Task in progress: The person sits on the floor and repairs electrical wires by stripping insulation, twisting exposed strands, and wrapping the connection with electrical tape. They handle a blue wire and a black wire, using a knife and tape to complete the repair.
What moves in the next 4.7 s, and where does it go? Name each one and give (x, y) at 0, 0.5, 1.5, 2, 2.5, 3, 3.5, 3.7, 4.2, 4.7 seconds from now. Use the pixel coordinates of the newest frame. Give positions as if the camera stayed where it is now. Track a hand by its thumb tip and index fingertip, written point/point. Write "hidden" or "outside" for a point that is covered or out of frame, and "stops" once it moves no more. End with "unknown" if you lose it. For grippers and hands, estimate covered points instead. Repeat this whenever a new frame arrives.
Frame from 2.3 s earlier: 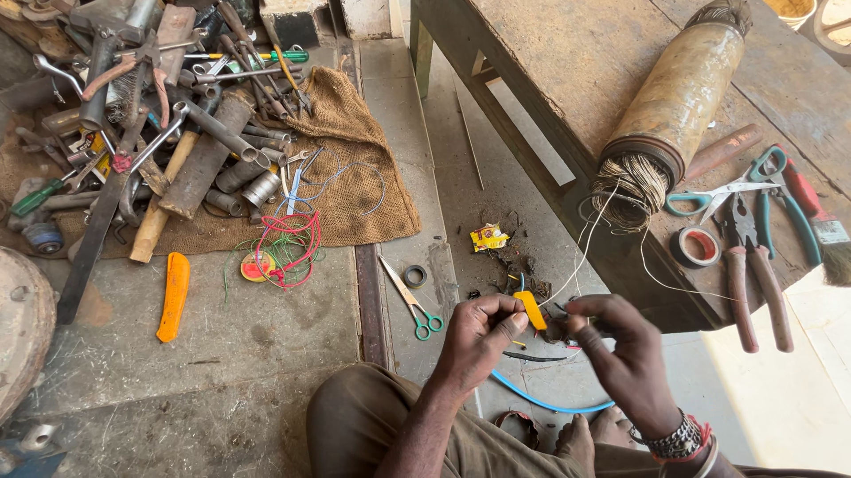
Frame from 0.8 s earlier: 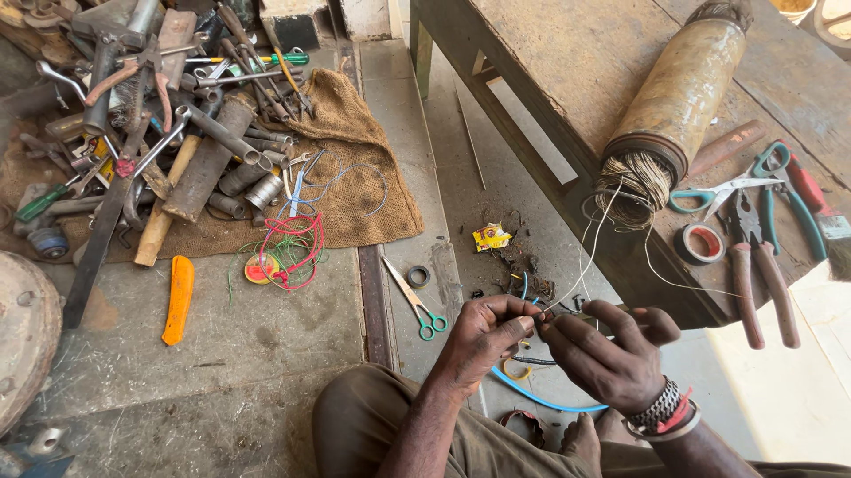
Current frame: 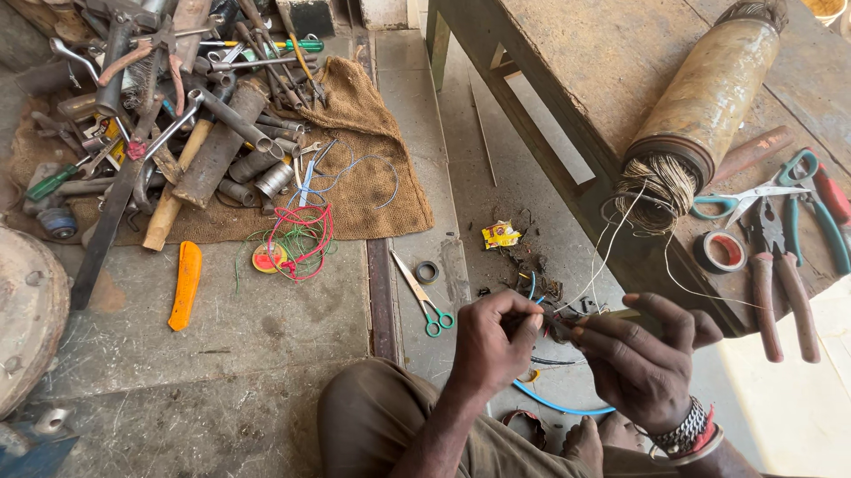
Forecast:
thin white motor lead wire with splice: (586, 287) (614, 229) (589, 284) (602, 240) (591, 275) (587, 269) (597, 232) (592, 261) (586, 283) (575, 277)
blue cable with colored inner wires: (556, 406) (562, 409) (561, 410) (569, 414) (566, 412) (566, 412) (562, 407) (560, 407) (566, 408) (528, 384)
left hand: (538, 317)/(535, 317) (551, 329)/(551, 315) (538, 307)/(539, 312) (555, 319)/(547, 300) (544, 321)/(553, 313) (533, 311)/(533, 310) (541, 318)/(534, 307) (547, 320)/(545, 319) (556, 325)/(560, 326) (537, 308)/(537, 306)
right hand: (583, 342)/(575, 329) (556, 306)/(543, 292) (593, 335)/(578, 327) (557, 294)/(546, 283) (565, 335)/(563, 315) (587, 330)/(570, 311) (552, 292)/(542, 285) (578, 292)/(583, 283) (566, 329)/(565, 319) (532, 379)/(546, 381)

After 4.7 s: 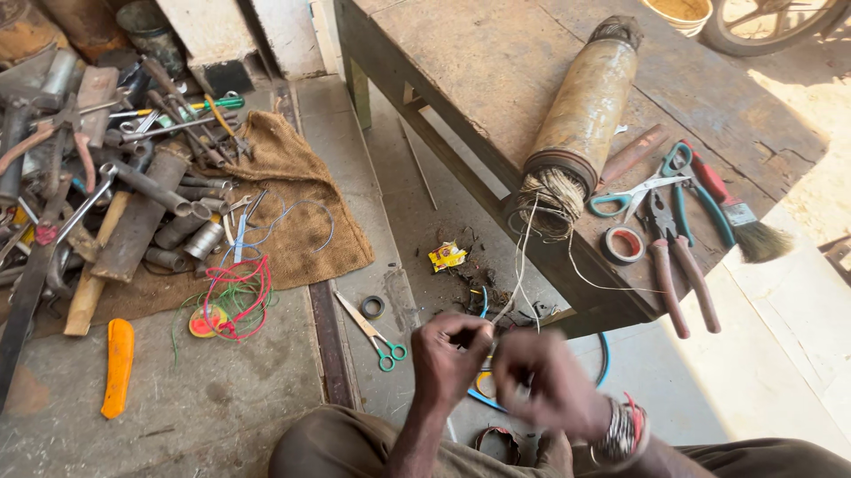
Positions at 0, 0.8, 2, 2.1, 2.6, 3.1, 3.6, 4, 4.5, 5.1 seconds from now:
black electrical tape roll with red core: (622, 244) (626, 247) (527, 362) (526, 364) (524, 366) (538, 324) (601, 300) (527, 341) (506, 334) (499, 345)
thin white motor lead wire with splice: (516, 288) (518, 280) (528, 290) (528, 291) (525, 286) (534, 274) (578, 277) (565, 296) (569, 295) (573, 292)
blue cable with colored inner wires: (489, 402) (537, 418) (524, 417) (526, 418) (525, 418) (526, 420) (529, 417) (513, 438) (515, 437) (525, 418)
left hand: (486, 325)/(486, 322) (501, 329)/(500, 328) (508, 352)/(504, 352) (505, 352)/(502, 351) (508, 346)/(500, 353) (508, 353)/(511, 336) (509, 368)/(519, 348) (489, 326)/(499, 320) (489, 336)/(488, 337) (490, 343)/(491, 320)
right hand: (486, 398)/(500, 397) (607, 260)/(630, 224) (522, 391)/(523, 331) (522, 393)/(523, 335) (533, 396)/(519, 343) (566, 344)/(536, 298) (645, 309)/(596, 272) (554, 355)/(528, 316) (521, 352)/(516, 307) (515, 363)/(507, 314)

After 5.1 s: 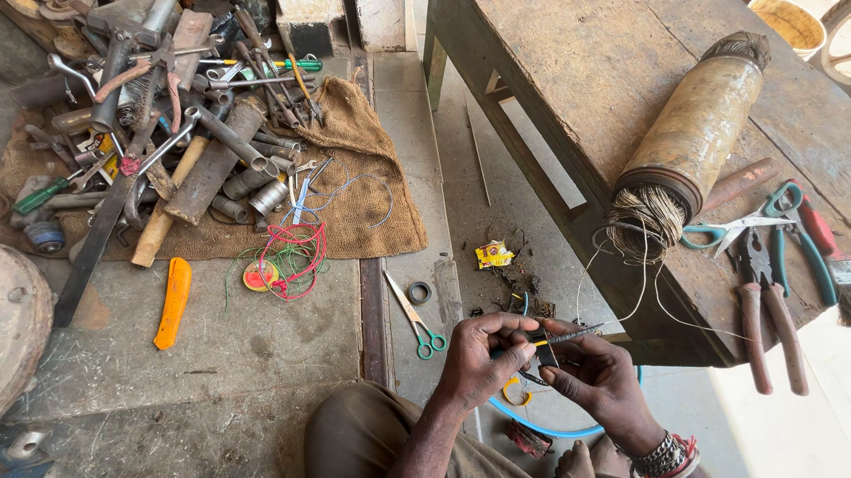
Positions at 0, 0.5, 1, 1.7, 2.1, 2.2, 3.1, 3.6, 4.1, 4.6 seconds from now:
black electrical tape roll with red core: (543, 355) (546, 354) (554, 355) (555, 356) (558, 341) (557, 325) (553, 378) (566, 350) (554, 362) (556, 393)
thin white motor lead wire with splice: (628, 316) (626, 319) (633, 320) (632, 318) (636, 307) (641, 299) (626, 292) (633, 314) (623, 291) (626, 305)
blue cable with colored inner wires: (553, 432) (555, 432) (562, 431) (560, 431) (562, 431) (566, 430) (560, 435) (559, 442) (571, 420) (557, 432)
left hand: (529, 350)/(533, 327) (528, 349)/(541, 331) (532, 357)/(560, 332) (538, 345)/(539, 336) (534, 350)/(531, 348) (540, 358)/(533, 356) (533, 351)/(541, 347) (553, 348)/(537, 351) (549, 367)/(544, 350) (536, 359)/(542, 358)
right hand: (550, 375)/(549, 324) (550, 377)/(547, 325) (556, 380)/(552, 338) (559, 382)/(561, 346) (560, 369)/(599, 345) (558, 346)/(580, 323) (573, 360)/(551, 343) (559, 371)/(567, 316) (558, 352)/(549, 339) (565, 392)/(552, 379)

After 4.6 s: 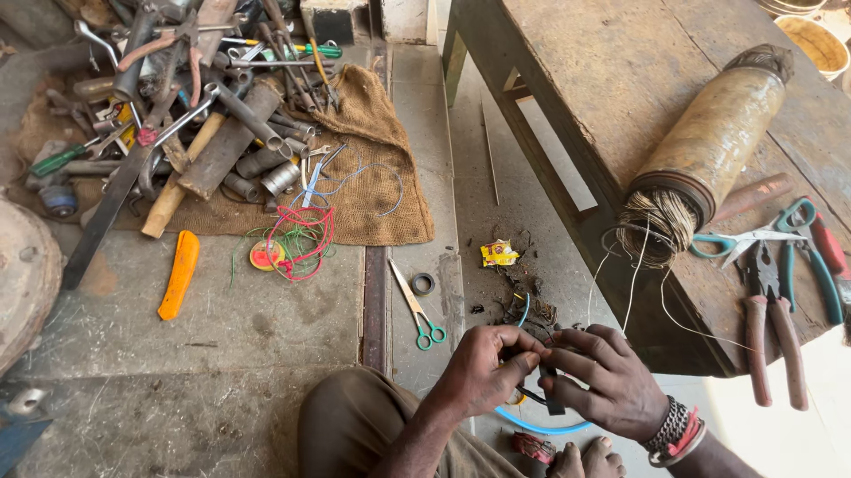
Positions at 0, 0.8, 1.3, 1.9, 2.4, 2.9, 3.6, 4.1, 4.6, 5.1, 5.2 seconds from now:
black electrical tape roll with red core: (552, 392) (553, 356) (564, 343) (577, 351) (564, 353) (551, 356) (570, 302) (542, 363) (563, 368) (556, 375) (555, 376)
thin white motor lead wire with splice: (628, 309) (626, 295) (628, 274) (633, 293) (629, 287) (629, 290) (633, 260) (621, 274) (618, 291) (618, 280) (619, 279)
blue cable with colored inner wires: (549, 430) (563, 426) (564, 420) (552, 426) (564, 407) (550, 415) (563, 412) (558, 410) (542, 416) (567, 396) (565, 396)
left hand: (534, 357)/(540, 356) (542, 369)/(541, 339) (534, 317)/(534, 313) (545, 333)/(538, 333) (545, 349)/(546, 330) (526, 334)/(534, 335) (557, 346)/(551, 345) (542, 339)/(536, 340) (541, 338)/(538, 336) (547, 350)/(548, 332) (536, 343)/(539, 326)
right hand: (560, 392)/(549, 377) (548, 345)/(550, 343) (571, 323)/(563, 309) (569, 362)/(582, 315) (555, 342)/(560, 345) (568, 369)/(568, 334) (573, 321)/(585, 276) (570, 345)/(564, 332) (546, 371)/(556, 330) (559, 326)/(565, 332) (561, 342)/(555, 328)

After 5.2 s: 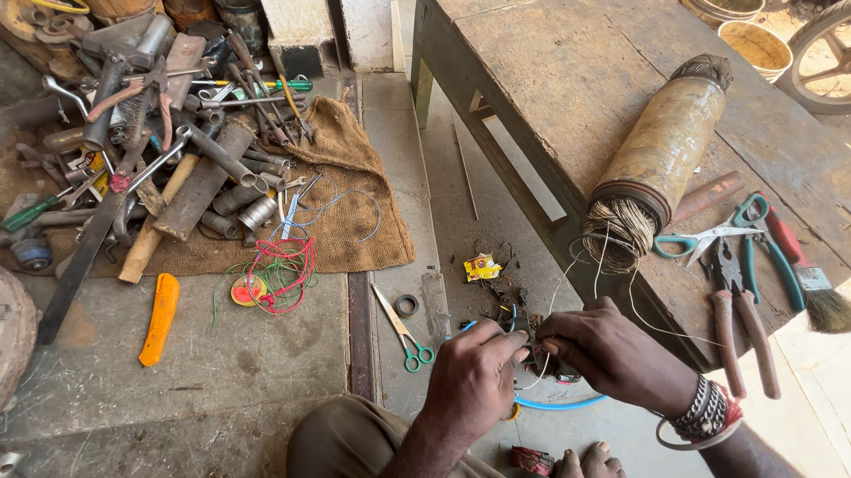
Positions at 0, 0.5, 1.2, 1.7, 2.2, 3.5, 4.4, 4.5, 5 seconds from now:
black electrical tape roll with red core: (544, 388) (538, 395) (541, 360) (529, 371) (542, 318) (550, 331) (532, 374) (531, 379) (534, 305)
thin white motor lead wire with splice: (596, 285) (592, 297) (591, 289) (576, 272) (582, 271) (590, 275) (582, 281) (583, 284) (586, 256)
blue cable with colored inner wires: (556, 406) (522, 403) (549, 410) (504, 402) (545, 424) (548, 427) (542, 414) (543, 413) (553, 416)
left hand: (523, 356)/(524, 338) (512, 359)/(522, 361) (522, 360)/(519, 339) (506, 347)/(508, 344) (507, 348)/(506, 346) (506, 348)/(503, 348) (513, 346)/(514, 339) (514, 345)/(518, 344) (520, 353)/(509, 355)
right hand: (547, 352)/(540, 339) (537, 392)/(524, 371) (529, 329)/(519, 321) (540, 348)/(524, 334) (542, 344)/(561, 293) (533, 362)/(555, 295) (546, 379)/(528, 363) (535, 382)/(526, 368) (539, 315)/(544, 273)

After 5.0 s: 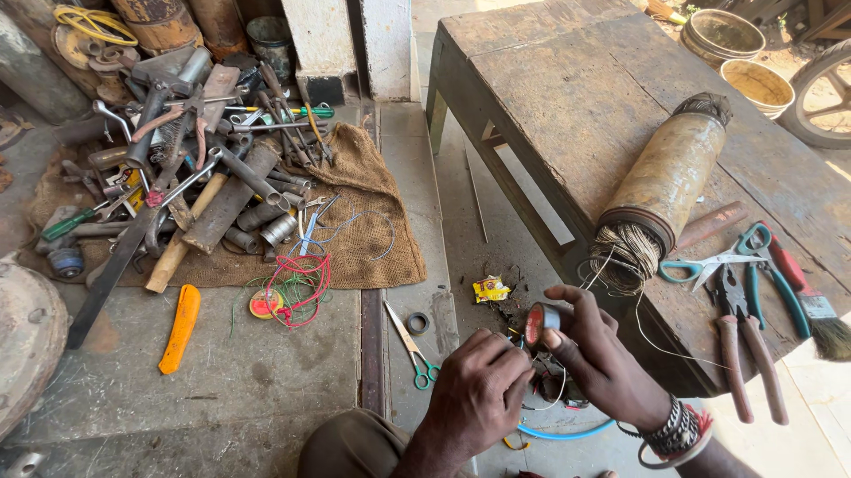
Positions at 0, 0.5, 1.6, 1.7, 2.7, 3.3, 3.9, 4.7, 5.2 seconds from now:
black electrical tape roll with red core: (543, 325) (533, 383) (525, 328) (526, 331) (565, 341) (550, 365) (541, 328) (576, 385) (561, 380)
thin white motor lead wire with splice: (593, 279) (593, 290) (600, 288) (600, 288) (612, 289) (603, 295) (601, 287) (570, 332) (569, 323)
blue cable with colored inner wires: (561, 437) (562, 440) (563, 437) (564, 436) (554, 442) (556, 443) (568, 446) (559, 451) (546, 451)
left hand: (528, 373)/(518, 374) (521, 359)/(516, 357) (536, 367)/(528, 354) (534, 366)/(531, 348) (525, 350)/(526, 351) (536, 349)/(531, 347) (549, 367)/(532, 370) (545, 380)/(544, 372) (539, 358)/(536, 357)
right hand: (547, 336)/(552, 295) (548, 363)/(539, 347) (538, 328)/(538, 309) (542, 327)/(537, 308) (560, 374)/(572, 313) (556, 407)/(541, 340) (540, 320)/(551, 304) (559, 416)/(556, 380) (541, 396)/(560, 381)

